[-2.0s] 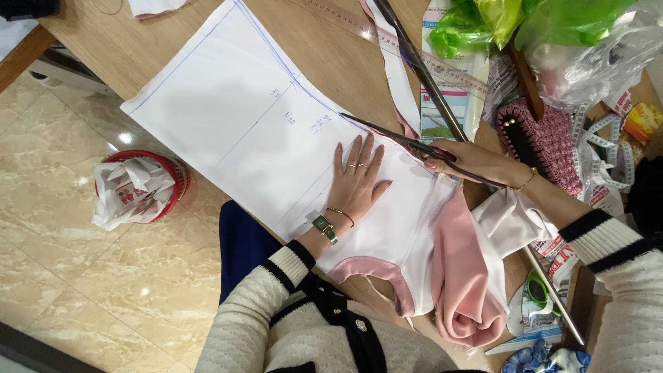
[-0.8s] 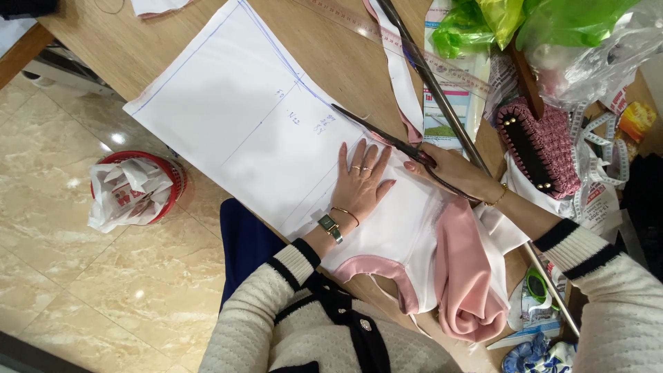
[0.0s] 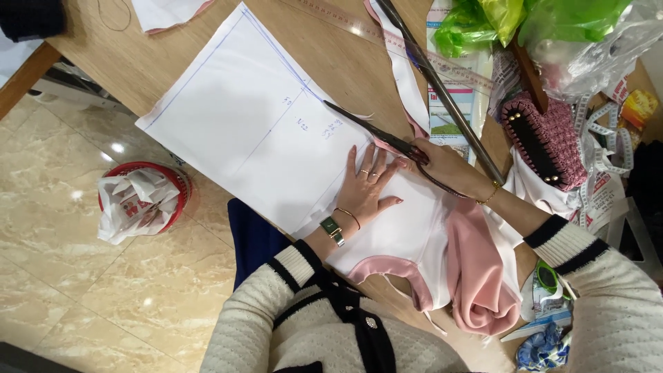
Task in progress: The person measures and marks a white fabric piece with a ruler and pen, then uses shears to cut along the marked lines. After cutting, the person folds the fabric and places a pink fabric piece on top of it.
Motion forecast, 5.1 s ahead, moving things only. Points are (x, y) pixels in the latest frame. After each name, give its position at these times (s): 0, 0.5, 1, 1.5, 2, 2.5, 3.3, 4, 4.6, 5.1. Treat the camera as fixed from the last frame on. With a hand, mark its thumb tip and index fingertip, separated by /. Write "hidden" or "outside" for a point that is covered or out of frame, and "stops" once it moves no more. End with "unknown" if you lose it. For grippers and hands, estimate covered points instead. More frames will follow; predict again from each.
large tailor's shears: (399, 145) (389, 142) (379, 137) (363, 130) (355, 125) (341, 121) (328, 109) (314, 91) (303, 81) (299, 78)
left hand: (402, 201)/(399, 161) (391, 216)/(395, 172) (384, 219)/(394, 175) (386, 217)/(389, 183) (386, 223)/(393, 190) (387, 228)/(392, 203) (386, 224)/(397, 195) stops
right hand: (405, 162)/(408, 152) (394, 160)/(400, 156) (382, 157)/(390, 154) (371, 155)/(384, 147) (351, 145)/(369, 155) (333, 132)/(353, 146) (319, 112)/(339, 132) (303, 97)/(328, 119) (294, 88)/(318, 113) (288, 83)/(314, 112)

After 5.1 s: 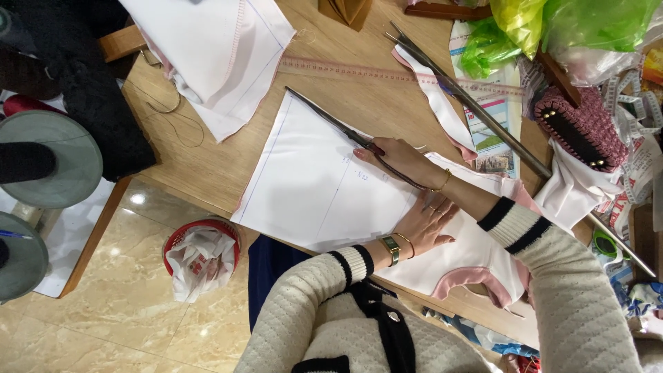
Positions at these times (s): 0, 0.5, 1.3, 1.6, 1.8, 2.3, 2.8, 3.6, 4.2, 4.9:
large tailor's shears: (357, 139) (355, 139) (440, 185) (456, 202) (467, 215) (483, 186) (502, 183) (446, 181) (453, 187) (455, 179)
thin white fabric trimming strip: (393, 143) (393, 143) (393, 143) (361, 130) (351, 75) (351, 63) stops
left hand: (453, 240)/(457, 208) (456, 238)/(456, 209) (372, 139)/(375, 125) (374, 135)/(372, 134) (388, 21)/(387, 36) (446, 183)/(445, 156) (458, 182)/(454, 172) (442, 209)/(442, 204) (426, 175)/(408, 170) (412, 168)/(405, 163)
right hand: (353, 149)/(374, 162) (349, 149)/(373, 165) (441, 203)/(454, 212) (457, 221)/(461, 226) (469, 235)/(465, 234) (488, 208)/(482, 211) (504, 202)/(497, 194) (456, 201)/(435, 178) (470, 206)/(441, 179) (475, 195)/(450, 176)

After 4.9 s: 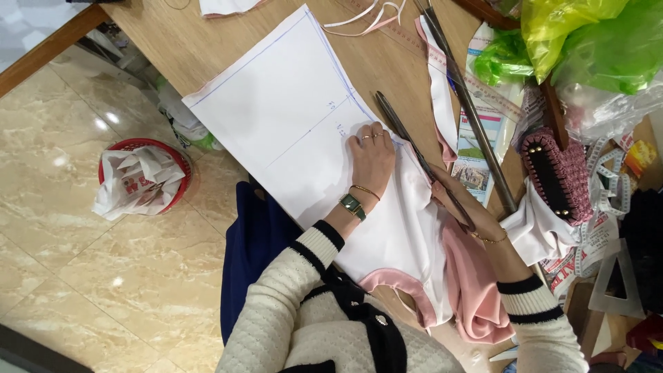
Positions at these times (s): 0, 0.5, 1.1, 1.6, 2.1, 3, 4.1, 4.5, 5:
large tailor's shears: (423, 162) (418, 162) (411, 157) (407, 158) (403, 158) (391, 151) (378, 134) (380, 140) (382, 145)
left hand: (386, 142)/(381, 135) (379, 144)/(378, 142) (379, 146)/(379, 143) (377, 147)/(376, 144) (373, 150)/(372, 146) (369, 154)/(367, 150) stops
right hand: (436, 180)/(419, 161) (434, 179)/(416, 161) (411, 172)/(403, 153) (412, 172)/(402, 164) (408, 172)/(396, 165) (391, 162)/(385, 164) (382, 140)/(374, 154) (374, 152)/(375, 152) (377, 157)/(380, 158)

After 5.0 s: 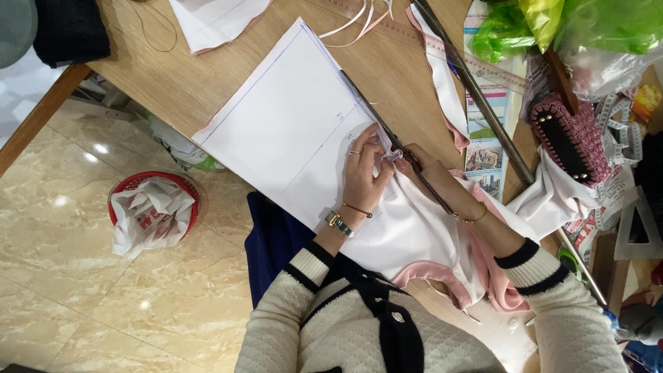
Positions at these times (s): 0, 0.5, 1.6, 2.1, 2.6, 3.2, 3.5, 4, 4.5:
large tailor's shears: (397, 144) (397, 144) (384, 126) (370, 109) (371, 111) (365, 104) (365, 104) (417, 96) (463, 177)
white and pink garment with blue markings: (366, 186) (366, 187) (366, 187) (367, 186) (366, 186) (366, 187) (366, 187) (368, 186) (381, 194)
left hand: (384, 162)/(382, 156) (384, 162)/(381, 158) (385, 164)/(381, 161) (386, 163)/(380, 162) (385, 165)/(380, 162) (383, 166)/(380, 161) (384, 165)/(380, 161) (395, 161)/(389, 149) (353, 50)/(363, 8)
right hand: (394, 158)/(395, 157) (398, 157)/(395, 164) (385, 136)/(388, 153) (367, 124)/(369, 134) (370, 122)/(375, 140) (361, 119)/(369, 135) (359, 121)/(368, 136) (414, 121)/(424, 109) (452, 198)/(467, 192)

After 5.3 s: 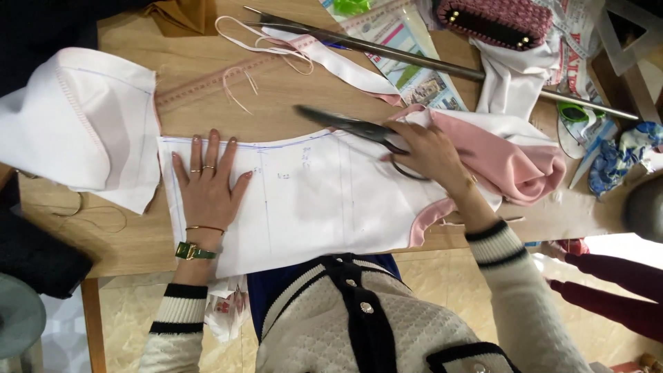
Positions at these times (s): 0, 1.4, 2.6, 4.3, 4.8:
large tailor's shears: (368, 131) (300, 79) stops
white and pink garment with blue markings: (344, 190) (351, 182) (356, 185) (465, 67) (404, 137)
left hand: (250, 173)/(235, 140) (386, 172)/(378, 142) (297, 160)/(272, 141) (297, 133)/(282, 103) (229, 159)/(233, 148)
right hand: (383, 159)/(386, 124) (449, 105)/(464, 82) (484, 167)/(527, 132) unknown

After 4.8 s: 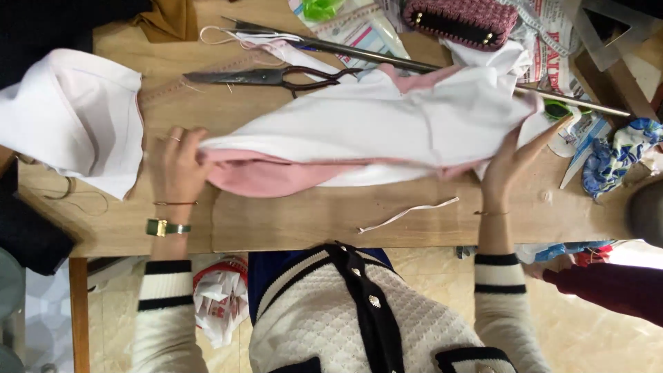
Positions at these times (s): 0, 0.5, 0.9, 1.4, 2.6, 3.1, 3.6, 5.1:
white and pink garment with blue markings: (373, 130) (363, 136) (362, 135) (361, 134) (368, 135) (363, 174) (370, 173) (395, 142)
left hand: (200, 146)/(201, 134) (193, 171)/(179, 157) (202, 166)/(196, 150) (202, 157)/(202, 152) (207, 108)/(204, 101) (171, 199)/(201, 204) (241, 217)/(231, 223) (222, 213)/(221, 203)
right hand: (522, 123)/(575, 120) (495, 151)/(559, 161) (371, 204)/(377, 193) (340, 187)/(334, 175) (361, 179)/(354, 165) (373, 163)/(385, 131) (374, 119)/(374, 89) (565, 159)/(552, 149)

